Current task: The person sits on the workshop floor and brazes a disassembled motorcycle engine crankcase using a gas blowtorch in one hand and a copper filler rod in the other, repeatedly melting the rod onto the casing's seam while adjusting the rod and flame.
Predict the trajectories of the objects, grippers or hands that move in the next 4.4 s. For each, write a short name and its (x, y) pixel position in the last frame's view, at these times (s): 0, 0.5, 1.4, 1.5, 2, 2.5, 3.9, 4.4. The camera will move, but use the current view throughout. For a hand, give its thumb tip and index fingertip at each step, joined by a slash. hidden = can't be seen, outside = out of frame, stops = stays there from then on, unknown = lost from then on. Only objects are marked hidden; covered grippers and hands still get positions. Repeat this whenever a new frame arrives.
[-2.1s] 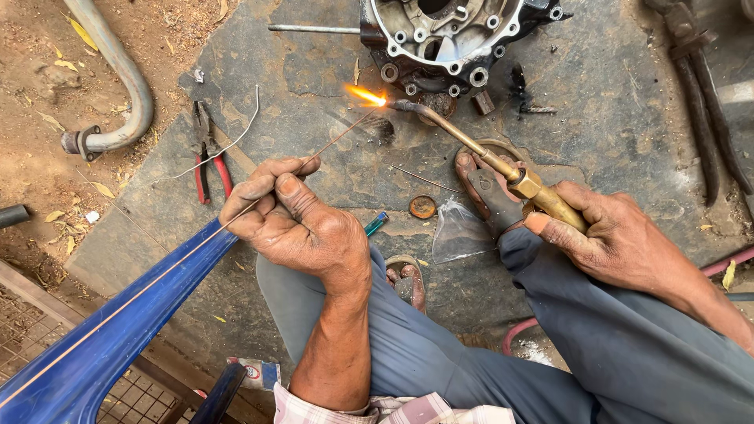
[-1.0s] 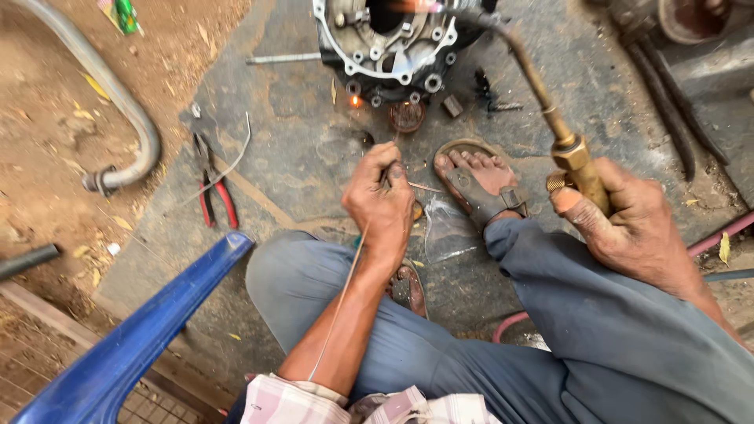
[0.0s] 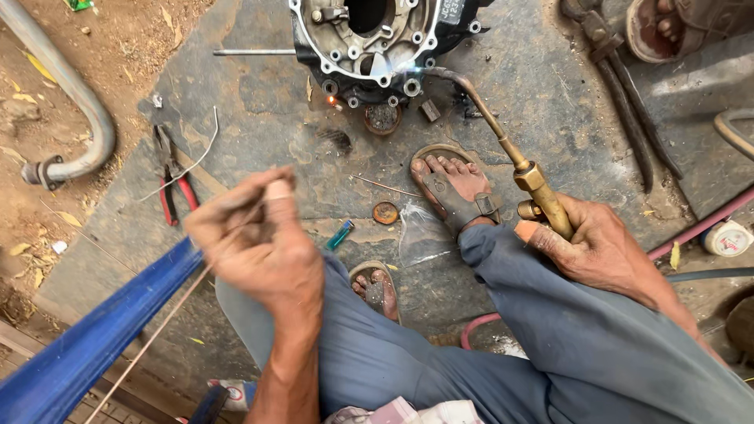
brass gas blowtorch: (521, 163) (518, 156) (517, 174) (495, 185) (409, 141) (404, 143) (509, 159) (510, 158)
long thin copper filler rod: (224, 253) (224, 177) (211, 172) (179, 175) (152, 178) (150, 178) (231, 164) (231, 165)
left hand: (280, 179)/(254, 189) (290, 141)/(256, 149) (261, 138)/(236, 139) (232, 139)/(206, 142) (205, 135)/(176, 137) (210, 129)/(183, 130) (292, 134)/(265, 134) (296, 134)/(273, 138)
right hand: (520, 231)/(524, 217) (518, 228)/(526, 210) (519, 224)/(524, 217) (506, 230)/(513, 218) (420, 179)/(420, 166) (422, 188)/(424, 170) (511, 213)/(526, 216) (511, 209)/(533, 216)

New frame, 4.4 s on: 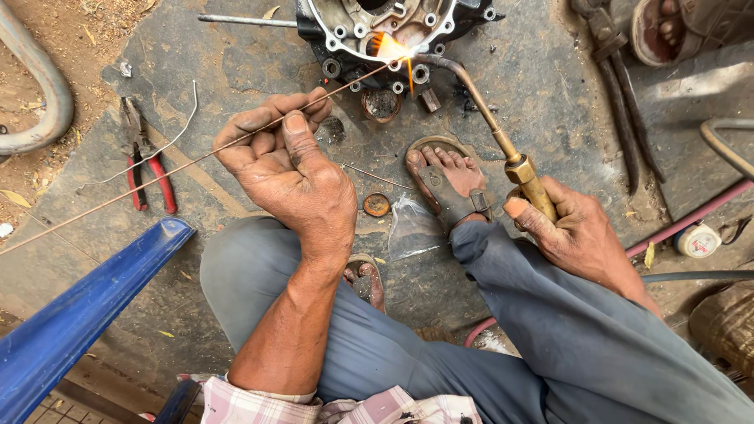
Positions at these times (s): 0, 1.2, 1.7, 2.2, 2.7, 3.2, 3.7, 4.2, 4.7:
left hand: (294, 117)/(269, 120) (305, 116)/(282, 122) (309, 114)/(286, 123) (310, 112)/(287, 123) (306, 114)/(283, 122) (305, 111)/(283, 122) (302, 111)/(282, 119) (298, 111)/(274, 120) (299, 111)/(275, 118)

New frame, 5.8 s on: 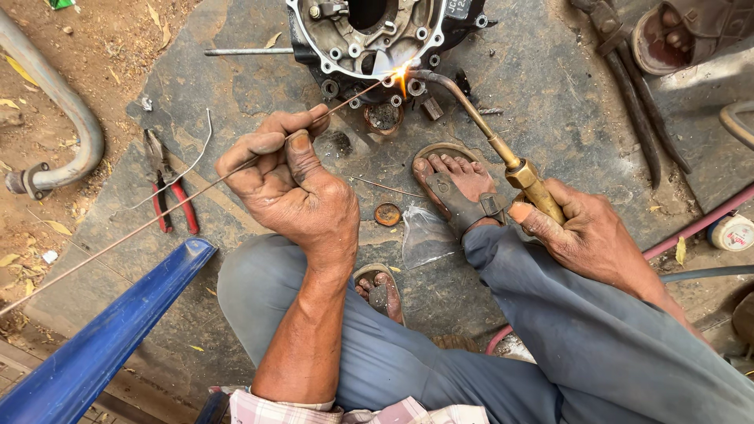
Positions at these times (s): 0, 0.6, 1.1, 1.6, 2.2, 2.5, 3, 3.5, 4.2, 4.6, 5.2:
brass gas blowtorch: (511, 160) (508, 162) (504, 163) (504, 164) (502, 167) (500, 166) (504, 166) (508, 163) (724, 178) outside (625, 97)
long thin copper filler rod: (226, 175) (215, 183) (214, 182) (220, 179) (213, 183) (213, 181) (201, 195) (201, 194) outside outside (194, 272)
left hand: (299, 130)/(275, 143) (292, 130)/(267, 144) (290, 130)/(263, 144) (295, 129)/(267, 143) (290, 130)/(261, 140) (291, 130)/(262, 140) (278, 135)/(255, 154) (277, 141)/(249, 152) outside outside (253, 212)/(215, 221)
right hand: (516, 214)/(529, 213) (513, 216)/(525, 215) (513, 217)/(531, 220) (511, 215)/(533, 226) (507, 217)/(532, 226) (505, 215)/(526, 223) (509, 218)/(529, 227) (515, 215)/(530, 222) (702, 293)/(718, 266) outside (645, 185)/(661, 155)

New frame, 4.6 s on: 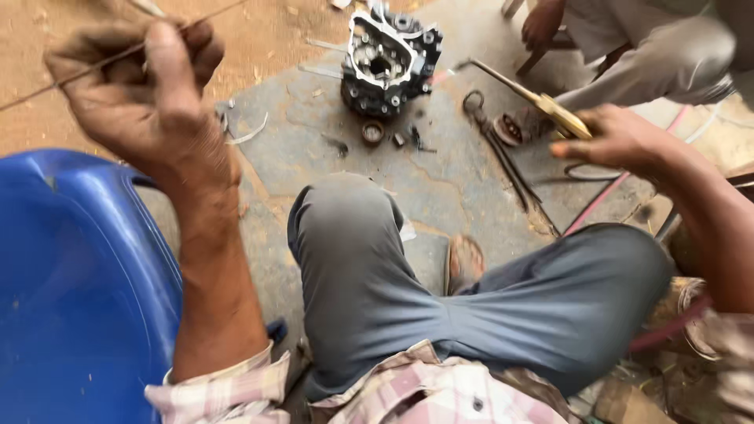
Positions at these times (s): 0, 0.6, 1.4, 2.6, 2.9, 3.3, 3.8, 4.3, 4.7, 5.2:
brass gas blowtorch: (536, 99) (488, 120) (475, 112) stops
long thin copper filler rod: (88, 71) (297, 85) (332, 133) (335, 139) stops
left hand: (159, 34)/(130, 42) (329, 76)/(311, 75) (360, 111)/(353, 112) (365, 116)/(356, 116) stops
right hand: (554, 154)/(566, 141) (502, 149)/(511, 151) (489, 138)/(497, 140) (487, 131)/(502, 139) stops

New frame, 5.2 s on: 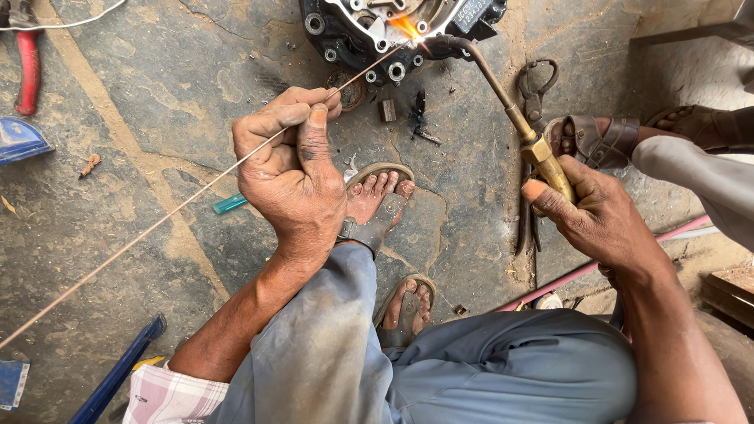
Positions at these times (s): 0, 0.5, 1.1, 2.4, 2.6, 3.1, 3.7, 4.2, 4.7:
long thin copper filler rod: (239, 163) (240, 162) (235, 158) (233, 156) (231, 157) (234, 155) (223, 171) (237, 174) (239, 169)
left hand: (324, 113)/(303, 116) (322, 115)/(301, 118) (320, 113)/(298, 116) (317, 111)/(294, 108) (315, 111)/(291, 107) (316, 111)/(293, 107) (311, 120)/(288, 122) (334, 117)/(302, 114) (326, 119)/(298, 118)
right hand: (527, 190)/(543, 202) (524, 190)/(544, 201) (525, 190)/(537, 196) (525, 192)/(530, 192) stops

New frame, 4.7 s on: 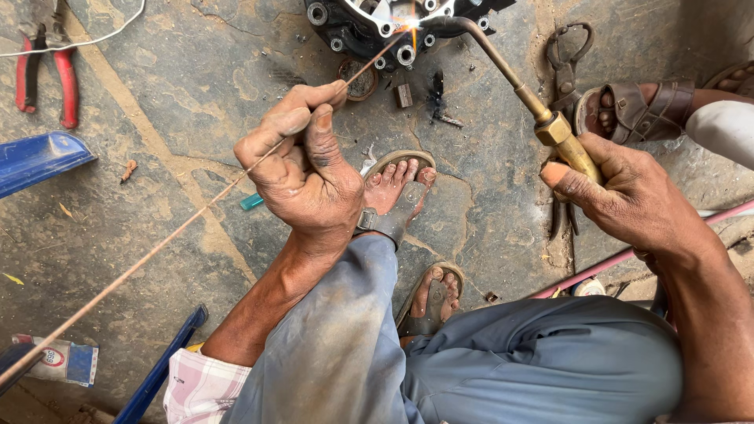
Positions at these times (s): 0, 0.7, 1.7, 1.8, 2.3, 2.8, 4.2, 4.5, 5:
long thin copper filler rod: (247, 171) (248, 174) (257, 164) (253, 167) (249, 172) (253, 178) (265, 184) (264, 190) (274, 201)
left hand: (330, 114)/(301, 115) (331, 113)/(300, 116) (337, 108)/(308, 108) (335, 107)/(305, 108) (330, 109)/(300, 113) (334, 111)/(303, 115) (345, 113)/(316, 115) (344, 117)/(316, 118) (347, 119)/(321, 120)

